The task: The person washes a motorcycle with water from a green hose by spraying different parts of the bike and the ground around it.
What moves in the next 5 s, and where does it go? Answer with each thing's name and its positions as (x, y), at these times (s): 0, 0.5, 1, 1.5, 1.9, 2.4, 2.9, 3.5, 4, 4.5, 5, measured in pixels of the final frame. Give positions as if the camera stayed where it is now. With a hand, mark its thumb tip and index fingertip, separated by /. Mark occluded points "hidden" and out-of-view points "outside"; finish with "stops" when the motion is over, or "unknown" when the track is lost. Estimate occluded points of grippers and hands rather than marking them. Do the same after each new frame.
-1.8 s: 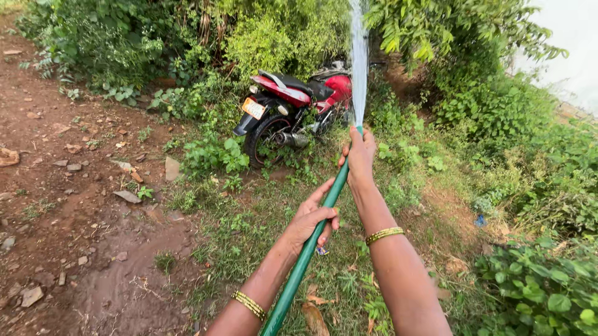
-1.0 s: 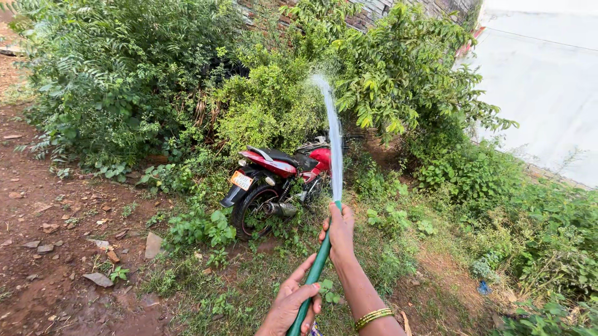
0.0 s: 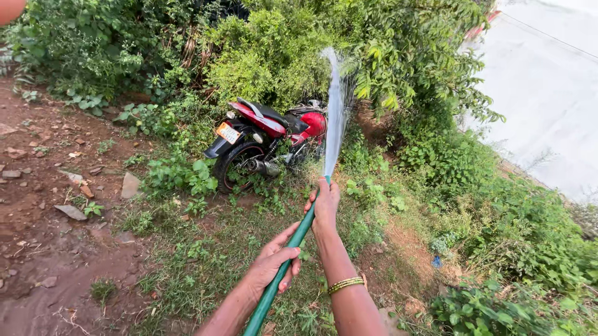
green garden hose: (292, 249) (293, 251) (291, 251) (289, 256) (290, 253) (289, 248) (289, 249) (287, 253) (286, 253) (283, 257) (283, 259)

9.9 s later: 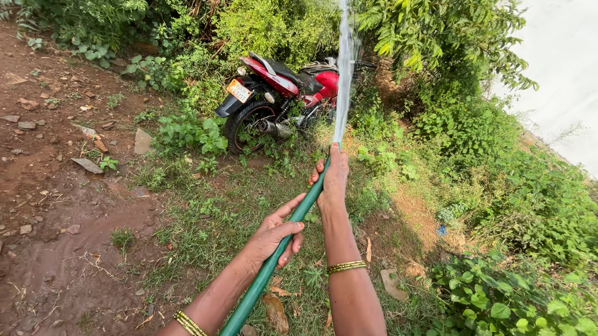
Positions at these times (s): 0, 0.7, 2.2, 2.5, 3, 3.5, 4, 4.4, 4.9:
green garden hose: (289, 232) (284, 235) (307, 217) (305, 219) (305, 225) (304, 228) (305, 224) stops
left hand: (301, 224)/(305, 196) (299, 225)/(303, 197) (329, 184)/(332, 155) (328, 184)/(332, 156) (328, 190)/(333, 163) (328, 193)/(333, 167) (326, 195)/(329, 168) stops
right hand: (335, 145)/(330, 152) (335, 147)/(330, 151) (364, 95)/(358, 100) (364, 99)/(358, 104) (380, 113)/(374, 114) (376, 119)/(370, 120) (368, 120)/(363, 122) (365, 119)/(359, 120) (364, 117)/(358, 120)

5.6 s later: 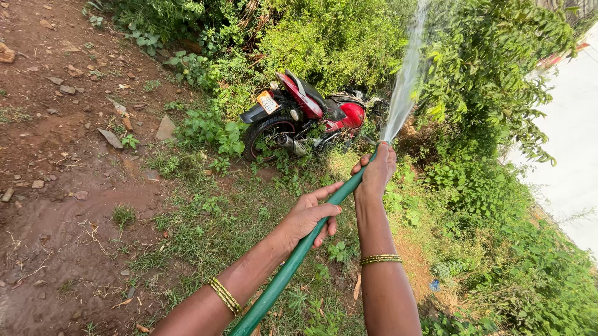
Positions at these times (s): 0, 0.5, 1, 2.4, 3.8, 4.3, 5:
left hand: (338, 207)/(342, 184) (335, 211)/(340, 188) (334, 212)/(339, 190) (332, 217)/(338, 196) (333, 216)/(338, 193) (332, 215)/(337, 191) (338, 216)/(346, 191)
right hand: (384, 143)/(378, 144) (375, 149)/(370, 150) (373, 150)/(367, 152) (378, 158)/(373, 160) (373, 146)/(365, 148) (369, 142)/(362, 145) (388, 146)/(381, 149)

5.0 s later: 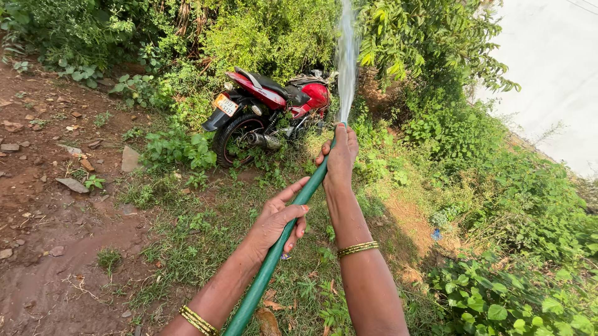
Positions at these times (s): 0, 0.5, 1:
green garden hose: (289, 225) (297, 233) (296, 237)
left hand: (306, 207)/(310, 179) (313, 216)/(319, 189) (312, 217)/(317, 192)
right hand: (341, 124)/(336, 129) (351, 137)/(348, 142) (348, 143)/(343, 148)

